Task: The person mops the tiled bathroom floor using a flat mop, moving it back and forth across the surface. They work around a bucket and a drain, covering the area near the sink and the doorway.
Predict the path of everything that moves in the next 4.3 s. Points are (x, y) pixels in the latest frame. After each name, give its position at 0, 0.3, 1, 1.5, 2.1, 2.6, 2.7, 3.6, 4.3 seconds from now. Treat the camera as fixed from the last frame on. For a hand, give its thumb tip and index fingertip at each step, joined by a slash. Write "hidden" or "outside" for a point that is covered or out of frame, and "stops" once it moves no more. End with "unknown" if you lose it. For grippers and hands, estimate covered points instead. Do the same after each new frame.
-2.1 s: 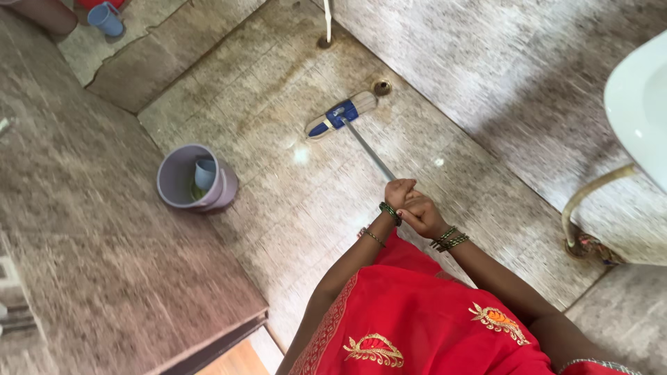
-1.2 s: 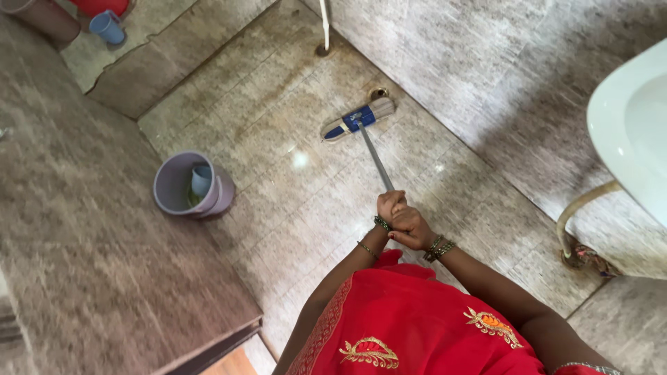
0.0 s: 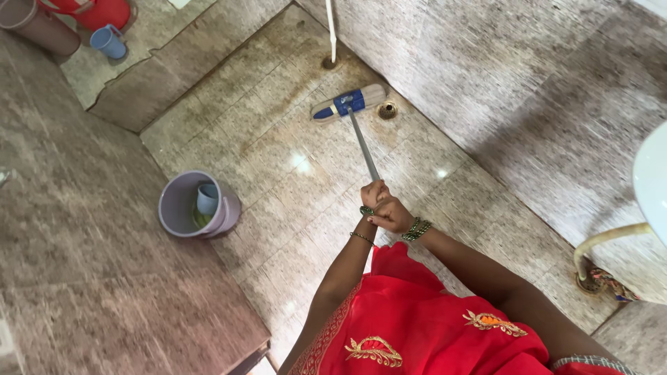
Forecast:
blue flat mop with grey handle: (354, 123) (366, 172) (365, 206) (332, 129) (324, 119) (342, 199) (347, 220) (323, 218) (286, 139)
left hand: (381, 176)/(386, 185) (402, 223)/(404, 233) (410, 253)/(411, 269) (362, 172)/(369, 185) (357, 168)/(365, 178) (389, 247)/(395, 256) (391, 262)/(399, 272) (389, 255)/(382, 261) (319, 162)/(339, 165)
right hand: (373, 220)/(385, 223) (396, 269)/(410, 274) (413, 329)/(433, 321) (358, 223)/(374, 219) (356, 219)/(373, 215) (393, 310)/(410, 307) (399, 334)/(417, 330) (387, 323)/(402, 309) (327, 196)/(338, 199)

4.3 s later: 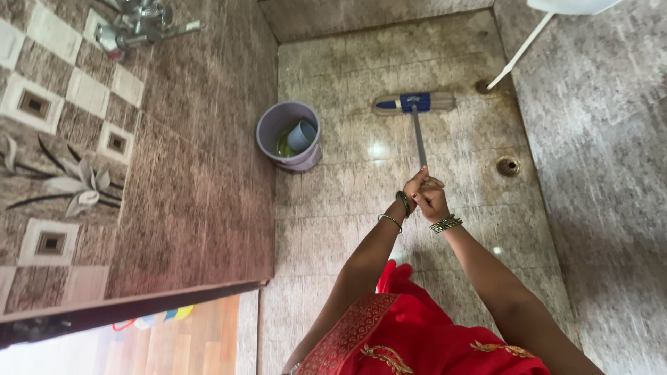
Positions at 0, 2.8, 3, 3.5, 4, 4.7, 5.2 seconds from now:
blue flat mop with grey handle: (416, 122) (399, 188) (404, 236) (387, 298) (402, 178) (411, 116) (402, 235)
left hand: (427, 161)/(440, 175) outside outside outside (469, 366)/(473, 365) (412, 182)/(421, 182) (439, 293)/(444, 303)
right hand: (415, 194)/(420, 202) (407, 273)/(417, 286) (439, 329)/(432, 338) outside (399, 268)/(406, 269) (402, 199)/(402, 199) (436, 347)/(438, 355)

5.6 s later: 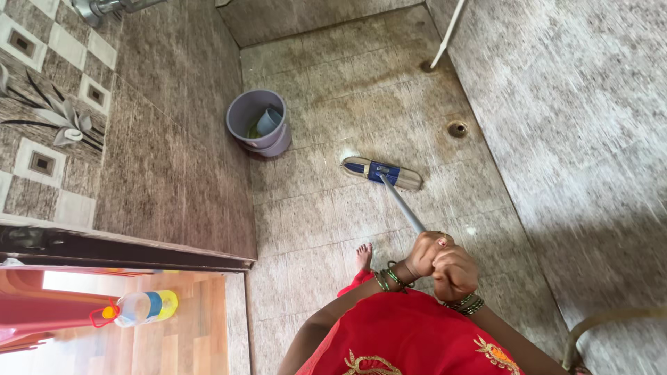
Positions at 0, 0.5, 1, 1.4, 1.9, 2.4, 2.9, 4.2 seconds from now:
blue flat mop with grey handle: (392, 190) (389, 109) (388, 79) (384, 115) (378, 182) (371, 154) (354, 95) (364, 196)
left hand: (441, 241)/(442, 253) (438, 149)/(440, 150) (414, 101)/(419, 107) (406, 159)/(414, 164) (416, 228)/(414, 225) (413, 201)/(416, 198) (385, 141)/(386, 132) (408, 252)/(407, 240)
right hand: (434, 269)/(440, 272) (428, 153)/(427, 161) (401, 115)/(403, 126) (398, 176)/(402, 184) (403, 243)/(411, 251) (400, 208)/(405, 214) (362, 133)/(369, 141) (388, 278)/(401, 283)

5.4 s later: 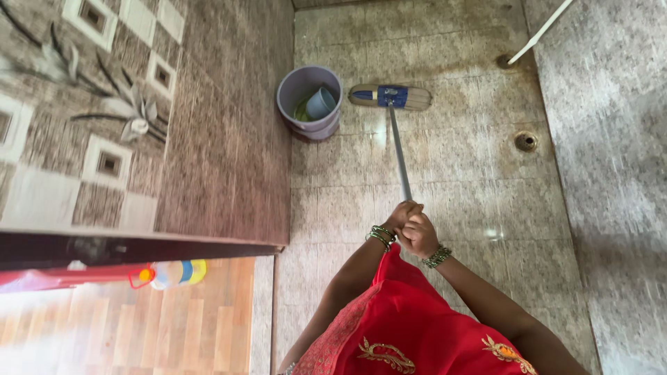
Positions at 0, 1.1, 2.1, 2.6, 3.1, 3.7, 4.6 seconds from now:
blue flat mop with grey handle: (395, 125) (402, 206) (398, 114) (426, 212) (435, 239) (432, 95) (453, 200)
left hand: (426, 212)/(429, 203) (427, 274)/(430, 261) (429, 198)/(426, 206) (460, 284)/(461, 280) (435, 301)/(441, 290) (434, 143)/(433, 143) (486, 273)/(493, 263)
right hand: (396, 230)/(409, 238) (411, 309)/(423, 315) (399, 231)/(410, 236) (455, 315)/(459, 327) (419, 355)/(436, 362) (399, 162)/(417, 169) (483, 284)/(489, 307)

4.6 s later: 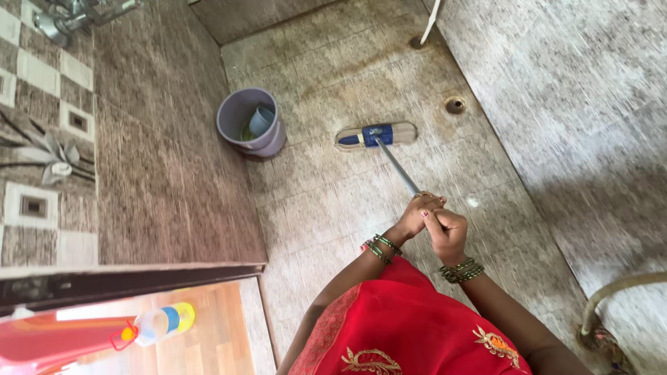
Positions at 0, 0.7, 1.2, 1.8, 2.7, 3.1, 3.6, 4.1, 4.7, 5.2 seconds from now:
blue flat mop with grey handle: (388, 153) (390, 123) (394, 60) (415, 122) (430, 121) (426, 64) (426, 76) (412, 156) (392, 164) (387, 72)
left hand: (440, 212)/(444, 201) (414, 194)/(419, 184) (420, 121)/(420, 131) (460, 204)/(466, 196) (445, 205)/(448, 196) (438, 117)/(440, 123) (440, 146)/(438, 151) (448, 232)/(450, 223) (422, 239)/(426, 227) (410, 118)/(410, 130)
right hand: (427, 213)/(437, 232) (388, 210)/(402, 215) (392, 142)/(400, 150) (444, 207)/(453, 222) (417, 215)/(437, 223) (411, 141)/(429, 147) (408, 171)/(422, 177) (428, 252)/(445, 265) (395, 275)/(414, 277) (377, 146)/(393, 152)

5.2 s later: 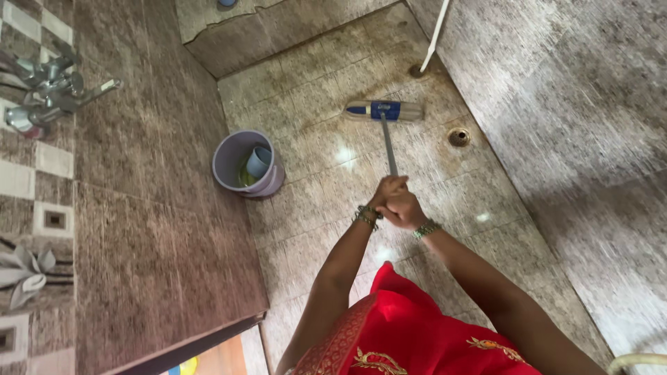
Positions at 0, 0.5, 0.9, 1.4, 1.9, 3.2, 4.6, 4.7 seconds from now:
blue flat mop with grey handle: (386, 129) (380, 147) (376, 225) (373, 290) (350, 218) (341, 173) (311, 166) (310, 154)
left hand: (411, 175)/(411, 185) (405, 222)/(403, 227) (404, 299)/(404, 292) (406, 353)/(405, 342) (391, 272)/(389, 273) (365, 245)/(366, 253) (343, 213)/(344, 219) (328, 199)/(332, 212)
right hand: (377, 208)/(394, 213) (370, 264)/(387, 265) (378, 356)/(401, 357) outside (355, 334)/(375, 336) (343, 296)/(359, 293) (317, 263)/(331, 260) (308, 249)/(325, 246)

